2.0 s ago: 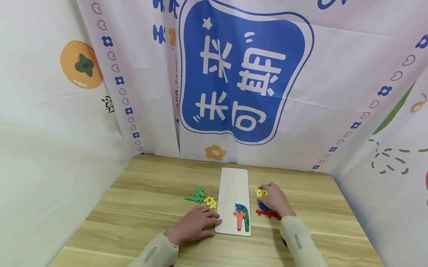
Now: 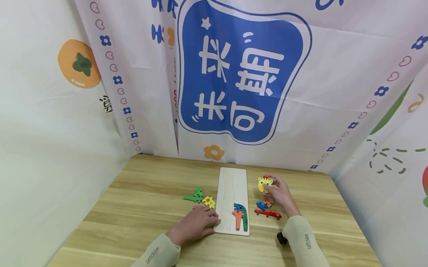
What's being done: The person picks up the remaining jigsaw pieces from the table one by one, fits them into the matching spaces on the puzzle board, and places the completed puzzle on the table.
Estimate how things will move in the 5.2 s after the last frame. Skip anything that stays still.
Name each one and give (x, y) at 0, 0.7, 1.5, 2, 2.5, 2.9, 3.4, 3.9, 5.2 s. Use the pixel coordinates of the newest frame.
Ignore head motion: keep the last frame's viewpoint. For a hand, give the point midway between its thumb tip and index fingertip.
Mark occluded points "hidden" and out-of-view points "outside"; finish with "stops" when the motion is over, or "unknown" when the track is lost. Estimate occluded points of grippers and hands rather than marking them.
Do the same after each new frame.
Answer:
yellow giraffe head puzzle piece: (265, 184) (255, 182) (230, 178) (228, 177) stops
right hand: (259, 179) (251, 177) (225, 173) (223, 173) stops

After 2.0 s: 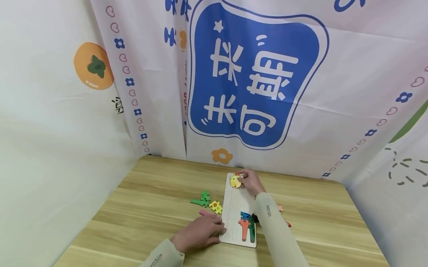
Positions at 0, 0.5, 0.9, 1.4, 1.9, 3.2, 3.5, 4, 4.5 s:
right hand: (231, 177) (230, 180) (230, 180) (230, 180) (231, 181) (230, 180) (230, 180) (234, 181) (243, 192)

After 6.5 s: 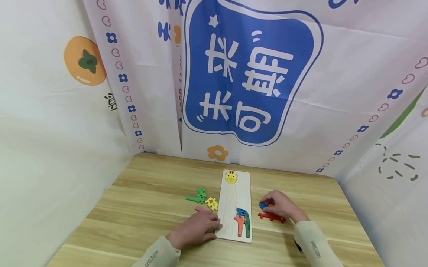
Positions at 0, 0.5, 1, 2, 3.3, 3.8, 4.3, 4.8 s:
small blue puzzle piece: (263, 205) (262, 202) (261, 191) (257, 187) (233, 184) stops
right hand: (255, 206) (255, 202) (253, 189) (251, 186) (227, 185) (224, 185) stops

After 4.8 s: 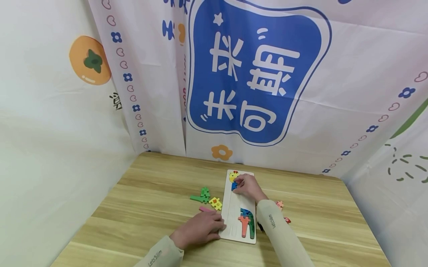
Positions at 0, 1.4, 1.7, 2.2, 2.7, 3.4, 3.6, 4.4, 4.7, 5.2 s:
small salmon pink puzzle piece: (280, 204) (280, 204) (280, 204) (280, 204) (280, 204) (280, 204) (280, 204) (276, 200) (269, 194) (255, 192)
right hand: (227, 186) (228, 186) (228, 187) (229, 185) (242, 189) (256, 190) (268, 197) (268, 199) (262, 192) (248, 190)

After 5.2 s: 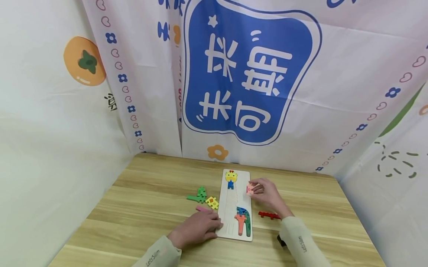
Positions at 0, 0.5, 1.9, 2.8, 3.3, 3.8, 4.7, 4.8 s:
small salmon pink puzzle piece: (250, 190) (237, 191) (231, 192) stops
right hand: (244, 189) (230, 191) (224, 192) (224, 192) (224, 193) (226, 191) (239, 196) unknown

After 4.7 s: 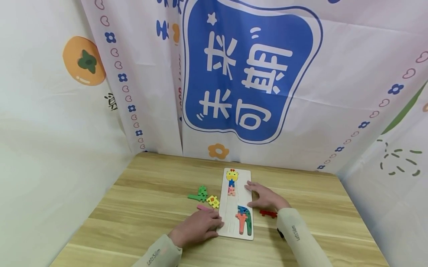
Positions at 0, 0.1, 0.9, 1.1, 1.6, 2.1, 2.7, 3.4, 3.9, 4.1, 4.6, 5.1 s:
small green puzzle piece: (203, 191) (203, 191) (203, 191) (203, 191) (203, 191) (202, 191) (203, 192) (208, 191) (210, 190) (211, 190) (218, 196) (232, 198)
left hand: (216, 231) (216, 231) (217, 229) (216, 222) (200, 190) (197, 189) (199, 190) (201, 188) (203, 187) (204, 189) (212, 195) (225, 196)

